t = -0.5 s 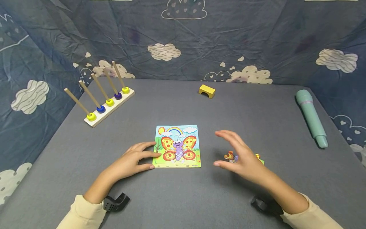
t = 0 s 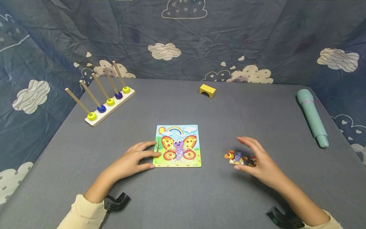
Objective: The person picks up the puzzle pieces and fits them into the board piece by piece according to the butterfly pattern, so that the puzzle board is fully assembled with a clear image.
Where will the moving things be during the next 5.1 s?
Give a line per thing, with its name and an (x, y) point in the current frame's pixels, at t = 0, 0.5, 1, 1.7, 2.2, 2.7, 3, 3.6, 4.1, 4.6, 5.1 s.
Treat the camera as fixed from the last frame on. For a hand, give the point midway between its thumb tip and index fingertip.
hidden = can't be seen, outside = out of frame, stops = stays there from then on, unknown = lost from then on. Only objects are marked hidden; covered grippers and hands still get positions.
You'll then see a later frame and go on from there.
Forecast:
puzzle piece with purple butterfly body: (236, 158) (236, 157) (236, 158) (189, 153) (176, 156) stops
left hand: (164, 160) (164, 160) (164, 160) (166, 159) (170, 157) (171, 161) stops
right hand: (240, 153) (240, 155) (236, 157) (193, 154) (180, 156) (179, 159) (187, 155) (253, 151) (269, 157) (265, 161) (261, 162)

